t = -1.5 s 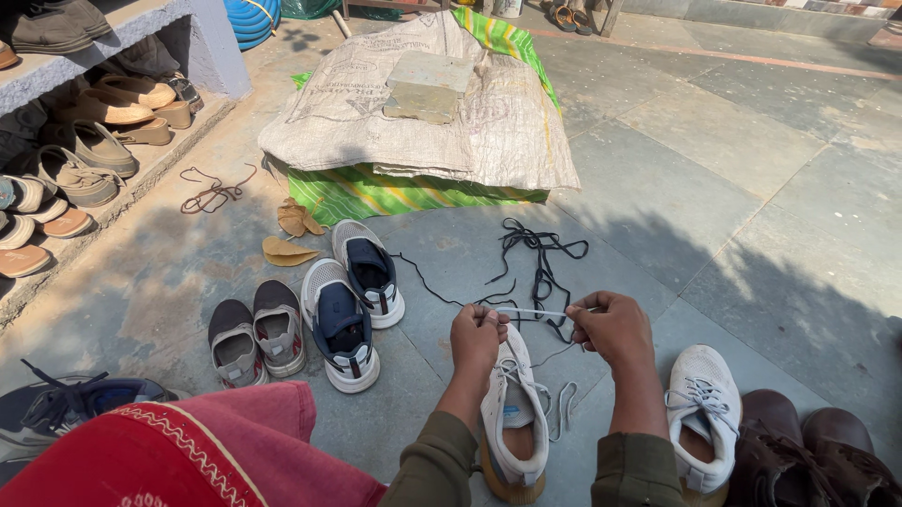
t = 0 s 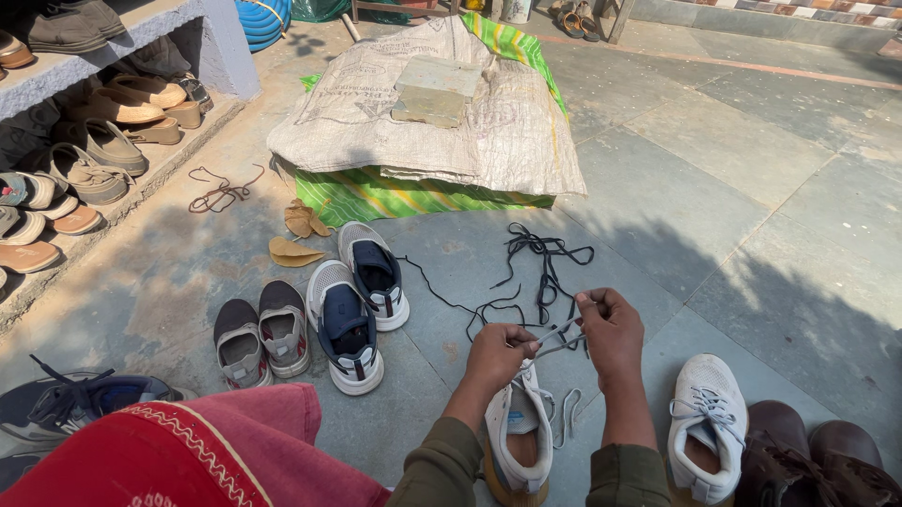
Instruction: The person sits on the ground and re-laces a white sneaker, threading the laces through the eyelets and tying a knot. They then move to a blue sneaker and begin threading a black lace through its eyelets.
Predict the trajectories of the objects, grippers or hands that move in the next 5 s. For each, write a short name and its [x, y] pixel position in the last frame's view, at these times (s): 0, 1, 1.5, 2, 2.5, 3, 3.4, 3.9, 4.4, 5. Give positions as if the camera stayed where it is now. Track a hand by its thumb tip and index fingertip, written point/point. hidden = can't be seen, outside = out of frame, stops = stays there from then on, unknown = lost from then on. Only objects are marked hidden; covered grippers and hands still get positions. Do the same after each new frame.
white sneaker: [517, 425] [519, 414] [507, 413] [508, 413] [508, 413] [504, 411] [512, 407] stops
light grey shoelace: [551, 344] [541, 366] [503, 381] [504, 381] [505, 380] [499, 380] [505, 374] [507, 359] [518, 341] [509, 338]
left hand: [535, 346]/[536, 345] [525, 374]/[505, 376] [490, 393]/[489, 387] [494, 392]/[494, 390] [495, 391]/[497, 391] [493, 386]/[499, 390] [487, 369]/[485, 369] [509, 363]/[498, 354] [512, 394]/[503, 369] [492, 318]/[501, 326]
right hand: [579, 300]/[579, 303] [595, 314]/[596, 319] [510, 382]/[508, 380] [509, 391]/[507, 390] [508, 391]/[509, 390] [512, 386]/[513, 377] [528, 370]/[523, 369] [512, 363]/[512, 364] [575, 251]/[569, 255] [512, 374]/[504, 360]

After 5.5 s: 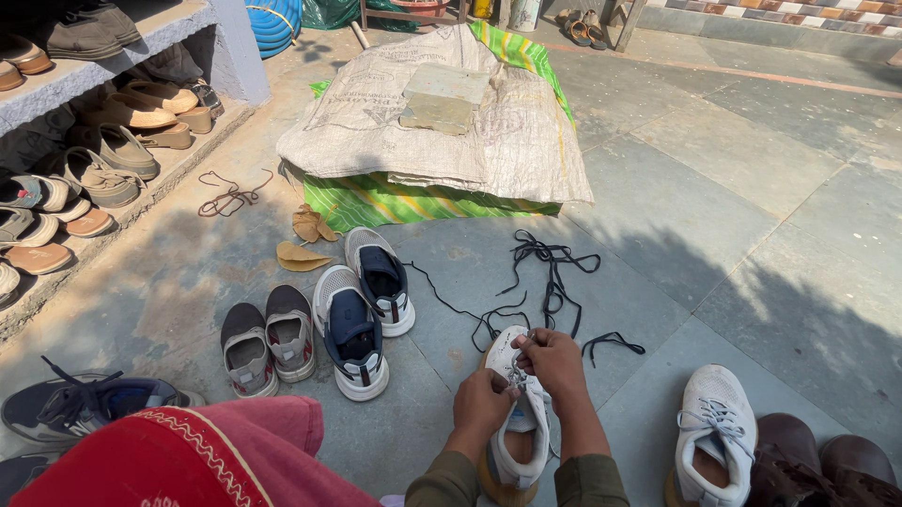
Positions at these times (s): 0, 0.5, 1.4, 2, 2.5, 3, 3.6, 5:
light grey shoelace: [517, 373] [522, 361] [527, 379] [536, 395] [536, 395] [532, 393] [549, 396] [532, 388]
left hand: [516, 392]/[501, 385] [505, 333]/[504, 327] [523, 375]/[525, 372] [528, 399]/[529, 400] [527, 400]/[531, 398] [523, 393]/[524, 390] [547, 413]/[535, 384] [525, 406]/[525, 392]
right hand: [521, 336]/[514, 346] [532, 322]/[542, 322] [527, 394]/[538, 388] [555, 407]/[549, 402] [553, 406]/[546, 403] [545, 406]/[539, 400] [573, 375]/[567, 380] [539, 399]/[539, 395]

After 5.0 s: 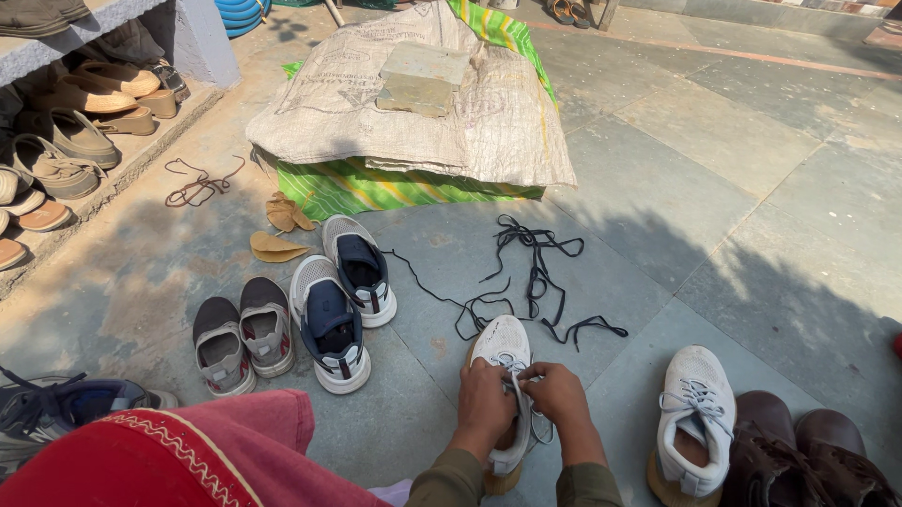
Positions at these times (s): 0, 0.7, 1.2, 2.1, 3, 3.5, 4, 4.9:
light grey shoelace: [516, 375] [516, 380] [515, 381] [525, 386] [531, 343] [526, 335] [531, 340] [511, 366]
left hand: [508, 393]/[508, 379] [505, 396]/[499, 375] [504, 401]/[497, 378] [504, 405]/[502, 375] [513, 311]/[528, 329] [501, 285]/[505, 287] [533, 319]/[532, 321] [488, 383]/[487, 381]
right hand: [522, 385]/[523, 381] [522, 392]/[526, 389] [525, 387]/[532, 393] [546, 393]/[556, 385] [551, 301]/[538, 304] [551, 358]/[552, 362] [543, 304]/[537, 306] [515, 344]/[511, 347]

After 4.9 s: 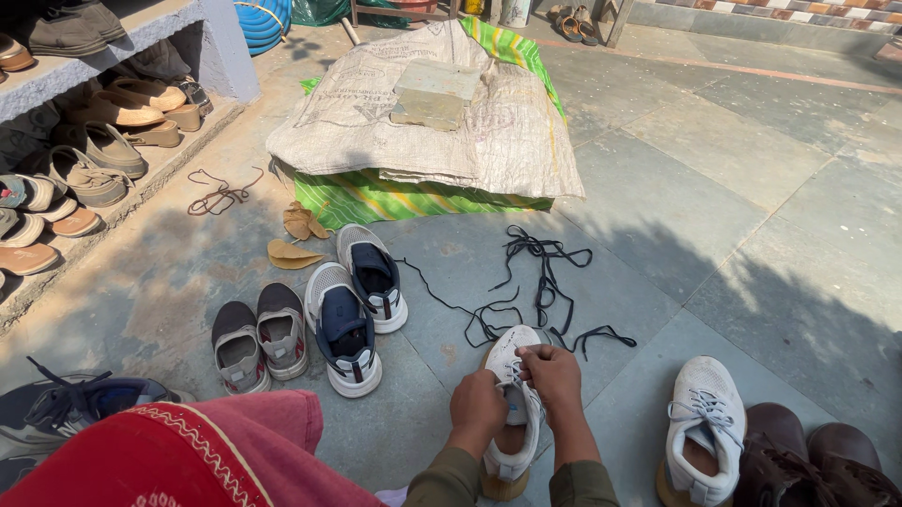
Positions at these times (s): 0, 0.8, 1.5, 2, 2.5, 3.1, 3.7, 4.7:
light grey shoelace: [519, 373] [508, 377] [512, 376] [507, 375] [509, 372] [517, 368] [527, 364] [485, 370]
left hand: [496, 390]/[495, 388] [492, 387]/[491, 386] [495, 379]/[494, 383] [492, 384]/[492, 386] [494, 364]/[493, 366] [504, 392]/[502, 382] [484, 362]/[488, 369] [422, 347]/[426, 352]
right hand: [523, 351]/[518, 355] [504, 390]/[509, 390] [507, 390]/[517, 390] [509, 391]/[516, 385] [520, 381]/[515, 369] [519, 325]/[517, 336] [563, 318]/[566, 319] [519, 401]/[528, 379]

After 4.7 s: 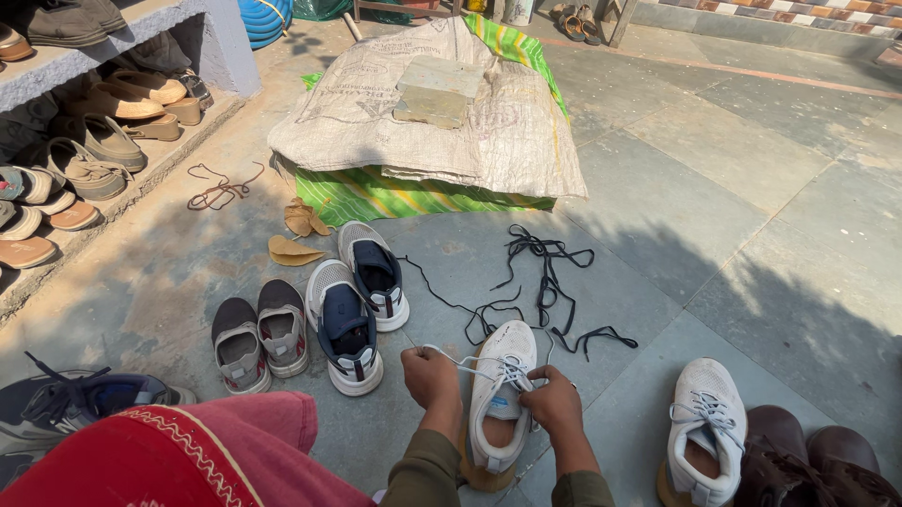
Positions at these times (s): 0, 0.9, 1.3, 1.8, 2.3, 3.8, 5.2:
light grey shoelace: [489, 369] [509, 370] [519, 368] [526, 370] [528, 374] [533, 389] [547, 384]
left hand: [426, 345]/[429, 350] [487, 333]/[492, 331] [510, 359]/[513, 351] [509, 386]/[540, 364] [523, 346]/[519, 344] [526, 396]/[519, 392] [532, 394]/[529, 383]
right hand: [523, 400]/[531, 378] [530, 397]/[529, 395] [535, 392]/[534, 393] [549, 352]/[533, 374] [521, 351]/[515, 365] [537, 397]/[534, 394] [619, 309]/[615, 311]

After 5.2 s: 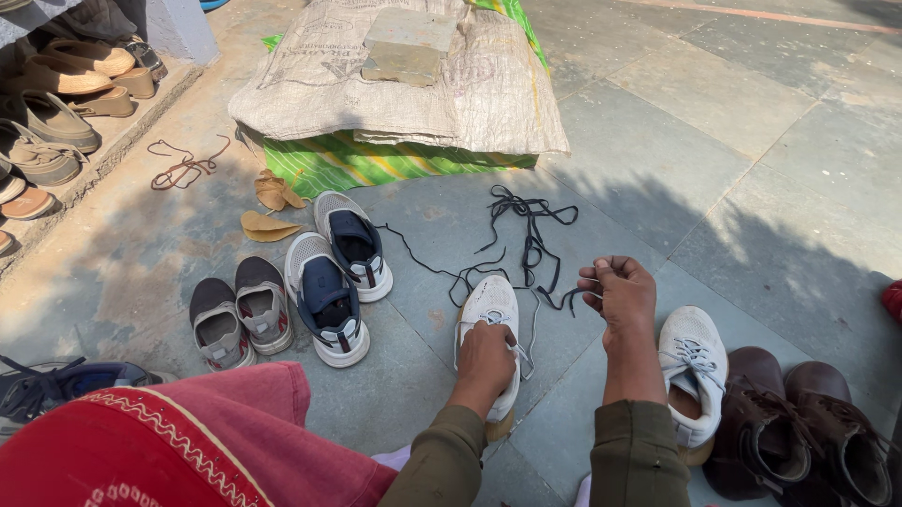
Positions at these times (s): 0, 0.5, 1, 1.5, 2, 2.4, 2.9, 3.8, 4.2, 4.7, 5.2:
light grey shoelace: [528, 345] [516, 348] [529, 340] [509, 342] [527, 331] [520, 329] [501, 329] [506, 326] [515, 331] [529, 343] [531, 341]
left hand: [513, 356]/[511, 346] [511, 352]/[507, 340] [508, 353]/[507, 337] [513, 357]/[508, 337] [510, 362]/[511, 335] [498, 363]/[491, 328] [492, 356]/[484, 334] [489, 360]/[494, 336] [503, 354]/[510, 335] [508, 352]/[511, 343] [500, 354]/[510, 340]
right hand: [597, 266]/[593, 268] [513, 353]/[521, 352] [624, 251]/[622, 257] [512, 338]/[519, 352] [577, 294]/[578, 302] [561, 313]/[562, 307] [509, 351]/[503, 333] [511, 335]/[513, 330] [530, 347]/[524, 335] [529, 349]/[536, 352] [531, 349]/[537, 357]

